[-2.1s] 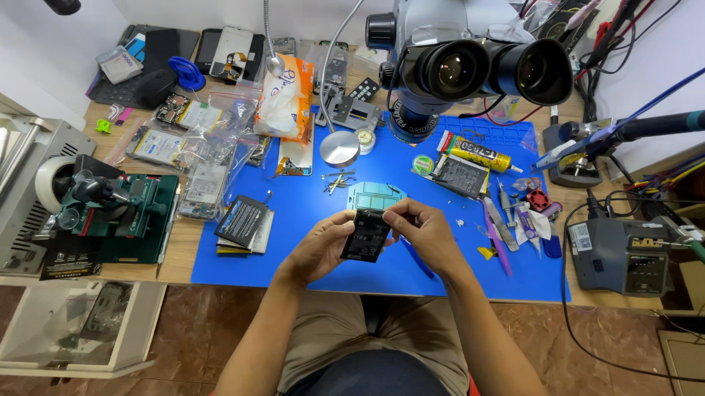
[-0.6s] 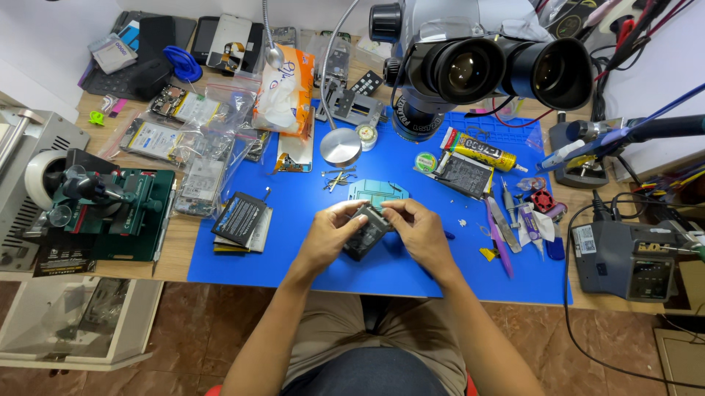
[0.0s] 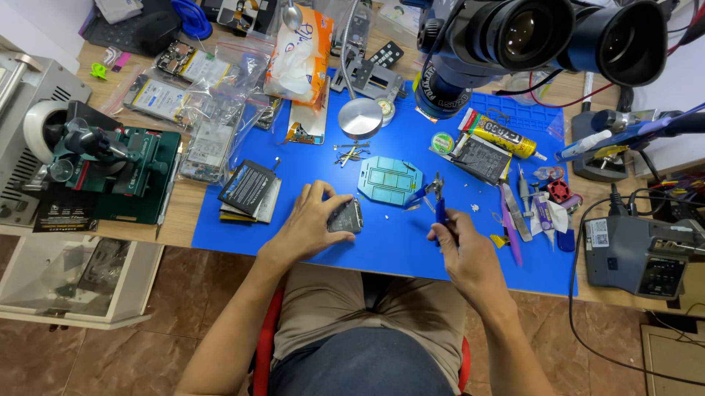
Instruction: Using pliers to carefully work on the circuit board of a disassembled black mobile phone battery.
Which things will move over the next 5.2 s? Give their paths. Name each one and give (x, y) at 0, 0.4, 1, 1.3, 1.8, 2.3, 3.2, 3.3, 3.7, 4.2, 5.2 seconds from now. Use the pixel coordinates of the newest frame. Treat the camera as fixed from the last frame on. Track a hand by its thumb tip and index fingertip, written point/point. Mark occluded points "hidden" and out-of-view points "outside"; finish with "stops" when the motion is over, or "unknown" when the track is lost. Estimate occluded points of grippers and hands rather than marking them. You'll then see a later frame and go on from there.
black phone battery: (343, 217) (341, 219) (340, 220) (339, 220) (338, 213) (338, 212) (338, 212) (338, 212) (338, 212) (348, 214) (365, 235)
blue-handled cutting pliers: (434, 198) (398, 203) (399, 204) (391, 209) (396, 209) (399, 209) (397, 217) (389, 216) (387, 216) (436, 197) (436, 197)
left hand: (352, 238)/(350, 201) (347, 243)/(345, 204) (347, 244)/(345, 205) (347, 244)/(345, 206) (348, 236)/(340, 197) (347, 234)/(342, 196) (346, 233)/(342, 196) (347, 232)/(342, 196) (348, 233)/(341, 195) (367, 220)/(358, 204) (380, 213)/(383, 212)
right hand: (436, 228)/(438, 221) (398, 226)/(395, 208) (397, 228)/(395, 213) (390, 231)/(389, 216) (397, 233)/(392, 220) (400, 235)/(396, 222) (396, 239)/(394, 225) (391, 237)/(389, 222) (390, 239)/(387, 224) (451, 196)/(455, 194) (374, 217)/(375, 217)

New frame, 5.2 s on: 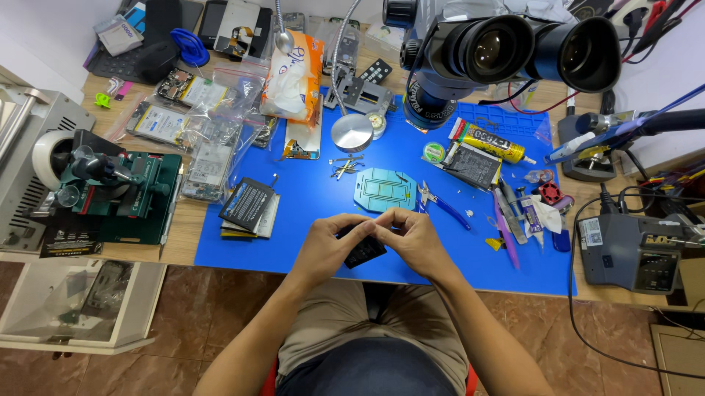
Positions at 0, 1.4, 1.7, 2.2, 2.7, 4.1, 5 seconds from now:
black phone battery: (361, 245) (350, 232) (349, 232) (358, 220) (302, 230) (289, 237) (331, 273)
strip of clear tape: hidden hidden hidden hidden hidden (173, 225) (343, 221)
left hand: (374, 222)/(377, 221) (349, 209)/(357, 211) (348, 207)/(353, 208) (278, 189)/(283, 172) (15, 202)/(22, 197) (182, 224)/(186, 222) (337, 263)/(345, 219)
right hand: (369, 227)/(371, 227) (366, 221)/(367, 224) (361, 220)/(365, 222) (365, 214)/(372, 223) (310, 221)/(319, 232) (296, 228)/(301, 237) (345, 215)/(345, 215)

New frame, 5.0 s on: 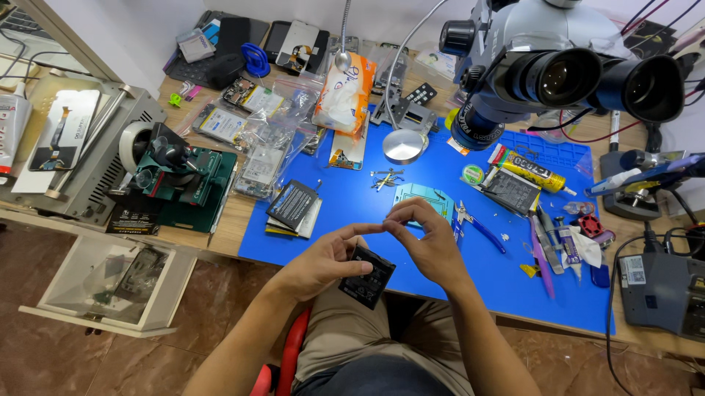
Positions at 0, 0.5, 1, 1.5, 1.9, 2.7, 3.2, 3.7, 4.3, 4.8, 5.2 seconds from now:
black phone battery: (367, 276) (366, 246) (368, 243) (368, 241) (365, 235) (364, 224) (363, 220) (358, 221) (345, 226) (373, 264) (404, 277)
strip of clear tape: (383, 228) (404, 219) (384, 226) (379, 227) hidden hidden hidden hidden hidden hidden hidden
strip of clear tape: hidden hidden hidden hidden hidden hidden hidden (117, 191) (118, 197) (387, 218) (416, 232)
left hand: (374, 266)/(384, 226) (374, 236)/(375, 221) (378, 234)/(380, 223) (373, 236)/(379, 224) (365, 229)/(370, 218) (326, 208)/(313, 171) (113, 175)/(114, 182) (109, 193)/(116, 196) (121, 198)/(111, 194) (375, 267)/(384, 217) (406, 279)/(420, 233)
right hand: (385, 222)/(385, 222) (412, 213)/(410, 220) (387, 223)/(389, 224) (383, 227)/(386, 223) (394, 217)/(395, 199) (371, 230)/(368, 236) (370, 228)/(369, 233) (364, 228)/(365, 235) (353, 232)/(350, 238) (411, 219)/(402, 219) (419, 232)/(417, 226)

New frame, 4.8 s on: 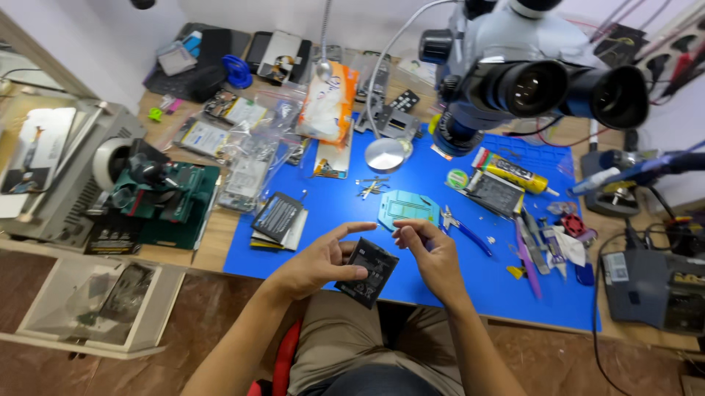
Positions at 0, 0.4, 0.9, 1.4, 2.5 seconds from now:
black phone battery: (367, 272) (398, 285) (398, 251) (409, 248) (414, 255)
strip of clear tape: (380, 225) (409, 239) (463, 222) (425, 231) (416, 235)
left hand: (369, 276)/(377, 225) (400, 286)/(413, 240) (401, 248)/(406, 229) (417, 236)/(422, 228) (423, 242)/(417, 242)
right hand: (404, 227)/(395, 226) (412, 239)/(410, 233) (468, 216)/(465, 216) (433, 222)/(429, 227) (425, 231)/(420, 239)

